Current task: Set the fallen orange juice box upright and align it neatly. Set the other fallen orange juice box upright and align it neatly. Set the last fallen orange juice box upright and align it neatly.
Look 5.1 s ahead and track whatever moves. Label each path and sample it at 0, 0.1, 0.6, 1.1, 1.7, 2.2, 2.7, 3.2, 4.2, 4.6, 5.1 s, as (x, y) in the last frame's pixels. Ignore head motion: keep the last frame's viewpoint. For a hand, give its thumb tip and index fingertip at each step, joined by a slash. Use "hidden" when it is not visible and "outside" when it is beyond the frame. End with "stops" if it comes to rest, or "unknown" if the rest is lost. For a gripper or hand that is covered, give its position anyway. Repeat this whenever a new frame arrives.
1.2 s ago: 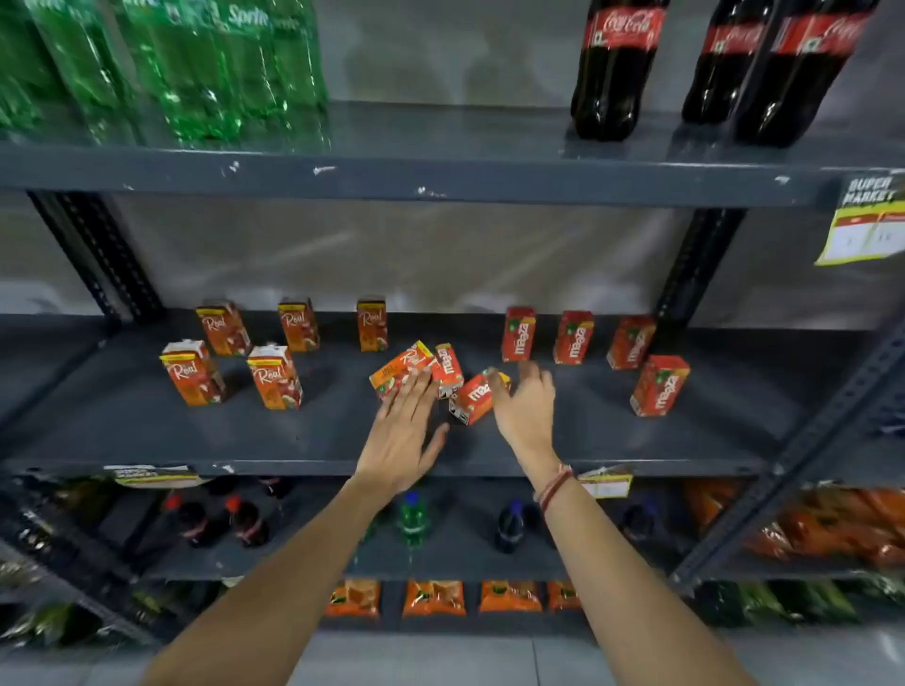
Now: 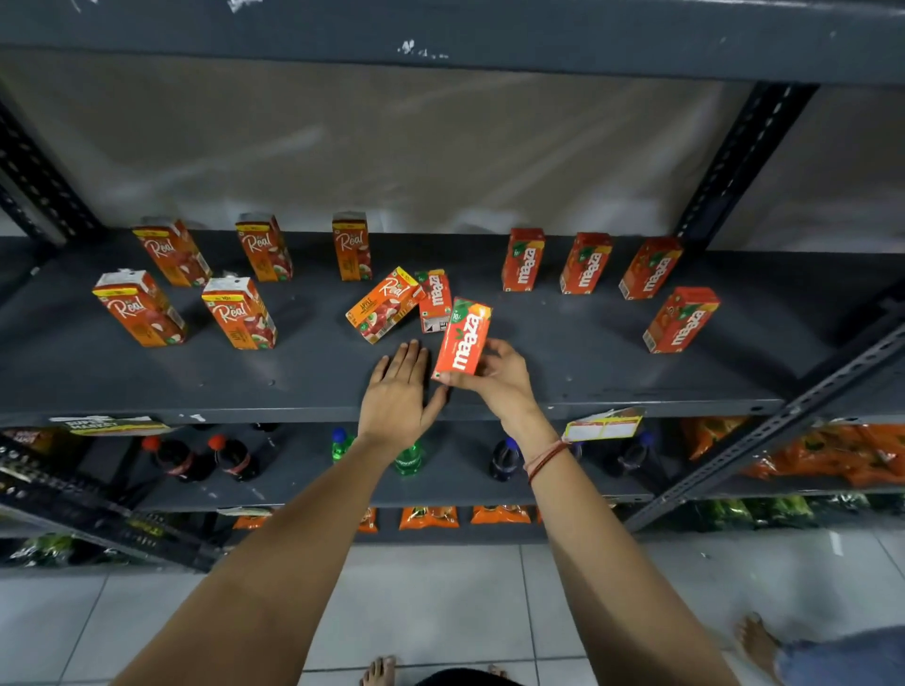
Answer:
orange Maaza juice box: (464, 338) (458, 343) (492, 333) (612, 319) stops
orange Maaza juice box: (434, 298) (434, 298) (434, 298) (434, 298) (434, 298) (433, 295) (459, 287) (463, 302) (535, 315) stops
left hand: (444, 382)/(420, 348) (442, 384)/(419, 348) (444, 381)/(420, 350) (448, 378)/(419, 353) (443, 381)/(420, 351) (440, 385)/(419, 351) (441, 380)/(421, 350) (441, 381)/(419, 353) (441, 381)/(421, 353) (440, 381)/(421, 348) (328, 363)/(314, 338)
right hand: (438, 379)/(469, 348) (437, 385)/(464, 351) (471, 375)/(499, 339) (595, 353)/(617, 327) (469, 331)/(487, 318) (400, 311)/(435, 306) (437, 320)/(454, 319) (441, 338)/(466, 324) (515, 349)/(529, 314) (536, 352)/(556, 342) (356, 315)/(381, 329)

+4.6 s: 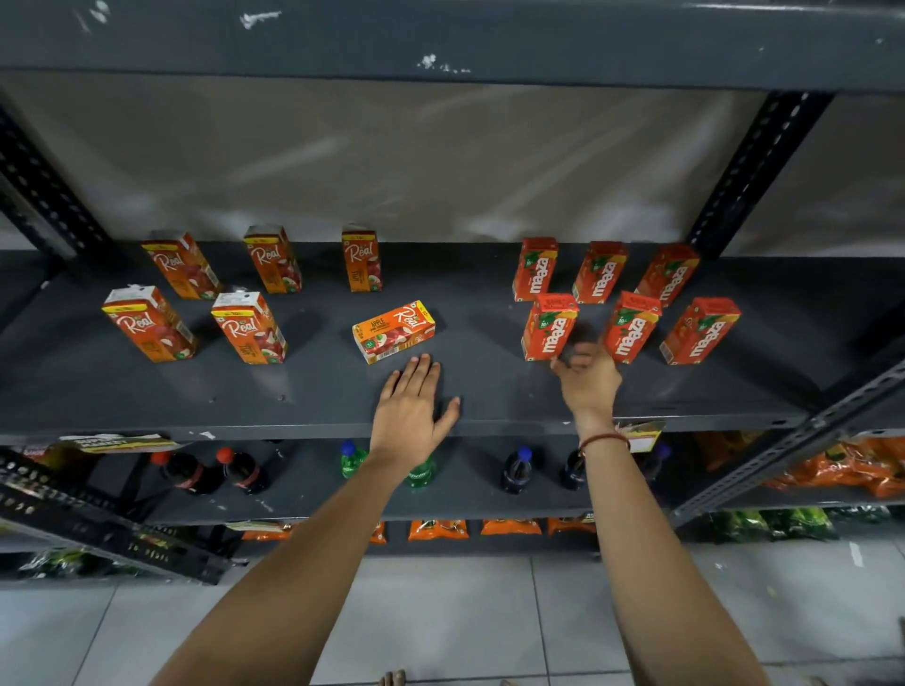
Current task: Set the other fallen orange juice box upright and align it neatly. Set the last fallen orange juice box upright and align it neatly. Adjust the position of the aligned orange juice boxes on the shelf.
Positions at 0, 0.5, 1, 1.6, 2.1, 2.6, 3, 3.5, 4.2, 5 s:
orange Real juice box: (393, 331) (388, 329) (386, 313) (369, 326) (381, 319) (347, 320) (353, 326) stops
left hand: (454, 395)/(434, 362) (339, 378)/(325, 352) (338, 380)/(318, 353) (336, 381)/(318, 355) (337, 383)/(317, 352) (337, 382)/(317, 350) (335, 381)/(318, 353) (403, 398)/(402, 386) (572, 353)/(543, 344) (567, 369)/(529, 339)
right hand: (551, 365)/(571, 355) (368, 329)/(393, 342) (352, 322)/(408, 335) (358, 370)/(388, 345) (356, 362)/(381, 333) (340, 356)/(360, 319) (346, 363)/(363, 328) (516, 368)/(524, 365) (595, 349)/(624, 340) (593, 358)/(637, 343)

